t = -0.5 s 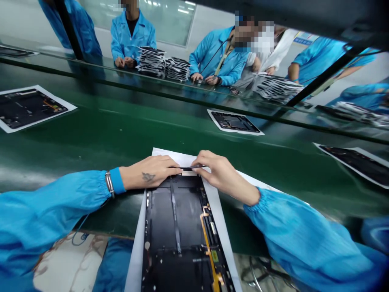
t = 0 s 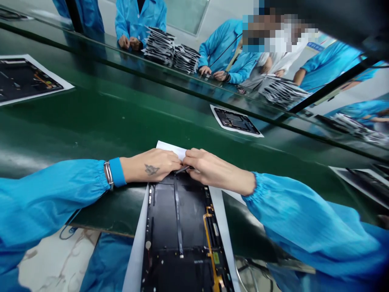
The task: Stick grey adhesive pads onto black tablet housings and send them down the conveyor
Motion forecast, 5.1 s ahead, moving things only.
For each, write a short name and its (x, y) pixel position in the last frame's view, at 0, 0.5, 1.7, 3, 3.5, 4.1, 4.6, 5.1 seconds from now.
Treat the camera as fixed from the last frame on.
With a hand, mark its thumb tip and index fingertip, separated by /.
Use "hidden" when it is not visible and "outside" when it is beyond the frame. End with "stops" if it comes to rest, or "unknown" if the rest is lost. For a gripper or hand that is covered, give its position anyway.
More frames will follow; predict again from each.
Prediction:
black tweezers: (183, 169) (206, 180) (198, 178) (209, 192) (199, 201) (201, 180) (364, 150) outside
black tablet housing on white sheet: (184, 239) (184, 239) (184, 239) (168, 78) (159, 81) stops
black tablet housing on white sheet: (236, 121) (236, 121) (236, 121) (236, 121) (224, 109) (216, 102) (191, 151) (169, 187)
right hand: (189, 169)/(186, 173) (203, 175)/(194, 175) (198, 173)/(183, 171) (220, 185)/(206, 188) (209, 190)/(198, 199) (201, 183)/(192, 176) outside/(313, 129) outside/(352, 214)

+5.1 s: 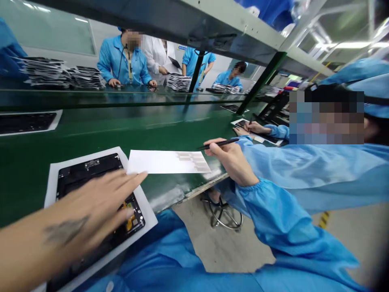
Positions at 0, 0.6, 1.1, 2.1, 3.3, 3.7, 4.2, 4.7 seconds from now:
black tweezers: (219, 144) (217, 155) (215, 155) (188, 143) (116, 152) stops
black tablet housing on white sheet: (97, 211) (97, 211) (97, 211) (107, 211) (107, 229) stops
grey adhesive pad: hidden hidden (204, 168) (168, 154) (112, 172) stops
left hand: (130, 217)/(143, 181) (202, 188)/(206, 176) (202, 185)/(206, 174) (89, 160)/(95, 160) (95, 184)/(105, 181) (95, 184)/(104, 182) (94, 183)/(103, 183) (93, 183)/(105, 180)
right hand: (208, 144)/(204, 145) (211, 155)/(210, 166) (207, 155)/(208, 163) (173, 143)/(175, 145) (106, 153)/(118, 160) stops

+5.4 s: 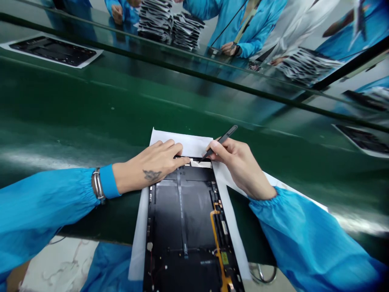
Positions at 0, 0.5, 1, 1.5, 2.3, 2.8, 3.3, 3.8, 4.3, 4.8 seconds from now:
black tweezers: (221, 141) (227, 147) (217, 158) (219, 160) (236, 150) (240, 146) (215, 152) (188, 160) (215, 164) (219, 165)
left hand: (175, 162)/(186, 161) (175, 163)/(184, 162) (176, 163)/(183, 162) (175, 162)/(184, 162) (180, 164)/(195, 162) (179, 162)/(192, 161) (177, 161)/(188, 161) (175, 163)/(177, 165) (175, 163)/(183, 163) (176, 163)/(183, 163)
right hand: (208, 141)/(208, 153) (214, 145)/(210, 152) (202, 156)/(197, 160) (207, 157)/(201, 162) (224, 148)/(219, 155) (232, 142)/(224, 148) (210, 153)/(207, 157) (193, 160)/(191, 165) (211, 163)/(200, 165) (213, 165)/(205, 169)

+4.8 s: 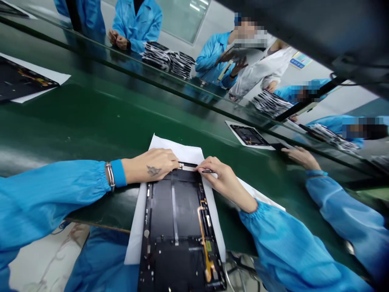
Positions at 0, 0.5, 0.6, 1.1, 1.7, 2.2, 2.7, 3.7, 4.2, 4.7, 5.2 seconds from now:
black tweezers: (206, 170) (192, 164) (196, 166) (201, 175) (218, 168) (247, 205) (225, 219) (269, 177) (290, 159) (319, 174) (297, 201)
black tablet housing on white sheet: (179, 230) (179, 230) (179, 230) (179, 230) (173, 196) (199, 120) (178, 93) (153, 89) stops
black tablet housing on white sheet: (249, 135) (249, 135) (249, 135) (249, 135) (249, 135) (249, 135) (249, 135) (229, 117) (180, 198) (164, 206) (164, 206)
left hand: (170, 167)/(176, 168) (170, 167)/(176, 169) (170, 167)/(177, 169) (169, 164)/(180, 167) (159, 141)/(170, 139) (171, 65)/(168, 71) (174, 83)/(174, 73) (205, 116)/(205, 116) (176, 259)/(175, 259) (223, 187)/(219, 193) (254, 216)/(265, 206)
right hand: (201, 170)/(195, 174) (187, 165)/(184, 169) (189, 164)/(183, 167) (193, 170)/(182, 168) (215, 160)/(205, 162) (238, 188)/(226, 186) (213, 207)/(208, 203) (272, 167)/(240, 163) (295, 154)/(273, 149) (322, 166)/(289, 162) (299, 197)/(281, 198)

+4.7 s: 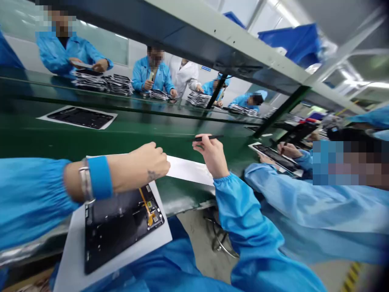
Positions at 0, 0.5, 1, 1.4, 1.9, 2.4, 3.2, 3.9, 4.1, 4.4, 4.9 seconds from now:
black tweezers: (205, 139) (212, 160) (213, 160) (210, 159) (227, 149) (148, 138) (145, 151) stops
black tablet housing on white sheet: (119, 217) (119, 217) (119, 217) (119, 217) (119, 217) (128, 218) stops
grey adhesive pad: hidden hidden hidden (208, 171) (206, 155) (134, 154) (135, 167) stops
left hand: (156, 171)/(154, 177) (196, 184)/(202, 173) (197, 185)/(204, 177) (196, 185)/(203, 177) (171, 159)/(174, 154) (120, 166)/(126, 167) (117, 173)/(120, 177) stops
right hand: (201, 134)/(194, 138) (209, 157)/(207, 163) (207, 157)/(207, 164) (205, 158)/(206, 165) (222, 146)/(218, 150) (139, 136)/(142, 145) (138, 150)/(143, 161) stops

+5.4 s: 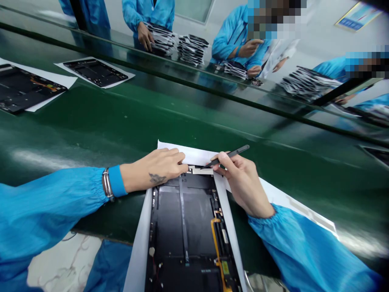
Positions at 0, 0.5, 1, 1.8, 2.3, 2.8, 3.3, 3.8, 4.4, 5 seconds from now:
black tweezers: (228, 157) (226, 156) (225, 157) (217, 164) (216, 167) (216, 166) (238, 163) (238, 163) (236, 164) (242, 155)
left hand: (178, 167)/(178, 171) (180, 166)/(179, 171) (178, 165)/(186, 168) (179, 166)/(182, 168) (178, 166)/(182, 168) (177, 168)/(182, 169) (182, 171)/(191, 170) (181, 171)/(192, 170) (182, 171)/(191, 170) (186, 168)/(206, 172)
right hand: (218, 152)/(214, 165) (216, 153)/(212, 163) (214, 153)/(210, 163) (206, 163)/(200, 167) (205, 164)/(199, 166) (205, 165)/(198, 168) (228, 159)/(221, 169) (228, 159)/(222, 172) (224, 160)/(218, 170) (232, 153)/(224, 155)

